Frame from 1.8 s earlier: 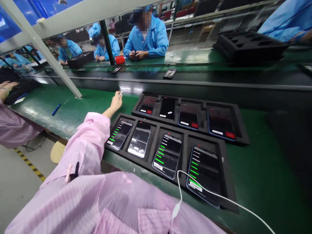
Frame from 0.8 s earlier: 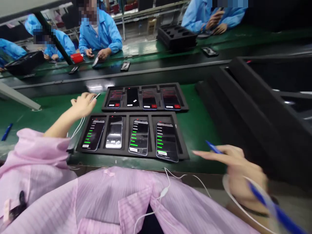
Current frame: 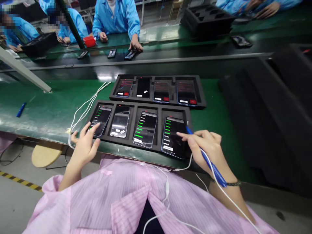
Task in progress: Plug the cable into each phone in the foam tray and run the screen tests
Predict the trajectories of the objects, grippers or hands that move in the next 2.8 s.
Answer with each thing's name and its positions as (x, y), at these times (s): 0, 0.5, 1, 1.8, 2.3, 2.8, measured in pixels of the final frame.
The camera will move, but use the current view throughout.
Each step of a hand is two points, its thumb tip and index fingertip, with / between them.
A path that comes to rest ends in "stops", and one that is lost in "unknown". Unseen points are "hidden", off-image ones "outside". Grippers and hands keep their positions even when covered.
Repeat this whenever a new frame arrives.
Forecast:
blue stylus pen: (207, 159) (204, 160) (203, 153) (202, 150) (203, 148) (200, 148)
white earphone cable: (167, 189) (165, 183) (163, 182) (168, 182) (167, 179) (167, 180)
left hand: (98, 135)/(99, 123) (95, 133)/(97, 123) (136, 141)/(139, 127) (150, 137)/(150, 126) (146, 148)/(147, 135) (150, 141)/(149, 128)
right hand: (189, 137)/(178, 137) (186, 140)/(177, 137) (186, 134)/(177, 132) (186, 132)/(179, 132) (187, 131)/(181, 132) (183, 130)/(176, 131)

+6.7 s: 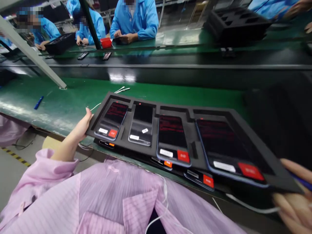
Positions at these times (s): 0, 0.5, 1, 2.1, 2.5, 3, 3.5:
blue stylus pen: (302, 183) (254, 172) (178, 213) (128, 133) (127, 135) (123, 136) (126, 137)
white earphone cable: (165, 192) (161, 193) (153, 212) (138, 183) (139, 178) (141, 173) (145, 177)
left hand: (89, 107)/(102, 111) (84, 116)/(101, 115) (144, 155)/(159, 173) (110, 142)/(106, 152) (112, 136)/(109, 147) (109, 135)/(111, 145) (110, 136)/(109, 141)
right hand: (306, 170)/(273, 165) (249, 157)/(239, 161) (151, 206)/(135, 205) (119, 125)/(120, 122) stops

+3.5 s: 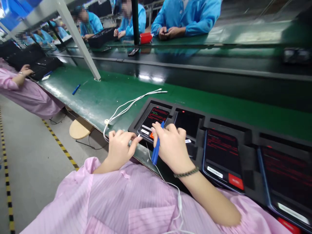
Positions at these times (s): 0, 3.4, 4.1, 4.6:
blue stylus pen: (158, 143) (175, 158) (163, 140) (165, 142)
white earphone cable: (179, 198) hidden (147, 158) (154, 163)
right hand: (155, 128)/(153, 127) (159, 138)/(155, 133) (156, 126)/(155, 125) (157, 127)/(155, 126)

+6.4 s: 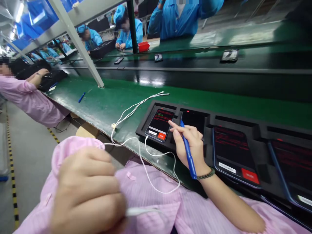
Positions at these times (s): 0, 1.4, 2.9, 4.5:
blue stylus pen: (188, 151) (173, 144) (183, 151) (196, 161)
white earphone cable: (139, 211) (153, 183) (160, 187) hidden
left hand: (144, 223)/(126, 215) (145, 139)/(141, 147) (161, 188)/(168, 194) unknown
right hand: (173, 132)/(168, 126) (163, 131)/(162, 124) (173, 133)/(166, 124) (180, 142)/(178, 145)

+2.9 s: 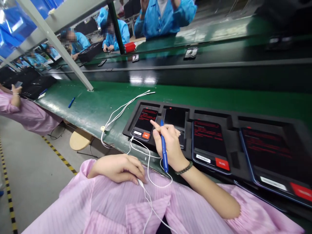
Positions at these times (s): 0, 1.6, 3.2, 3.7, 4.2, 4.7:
blue stylus pen: (164, 147) (173, 155) (179, 153) (177, 154) (153, 144) (149, 142)
white earphone cable: (141, 183) hidden hidden (140, 143) (135, 152) (135, 155)
right hand: (154, 131)/(149, 122) (160, 138)/(158, 142) (161, 142)/(166, 141) (161, 144)/(159, 140) (139, 138)/(139, 134) (138, 139)/(137, 132)

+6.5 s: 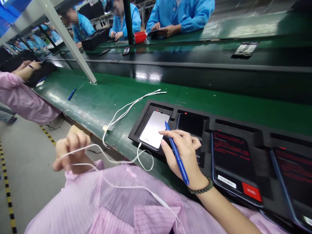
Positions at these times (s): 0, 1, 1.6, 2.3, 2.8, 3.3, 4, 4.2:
blue stylus pen: (176, 153) (170, 147) (167, 149) (169, 148) (169, 148) (170, 147) (214, 159) (202, 164)
right hand: (163, 140)/(159, 135) (159, 140)/(157, 132) (157, 142)/(154, 131) (159, 140)/(157, 130) (160, 139)/(158, 132) (161, 139)/(159, 131) (170, 142)/(169, 149) (164, 143)/(168, 150)

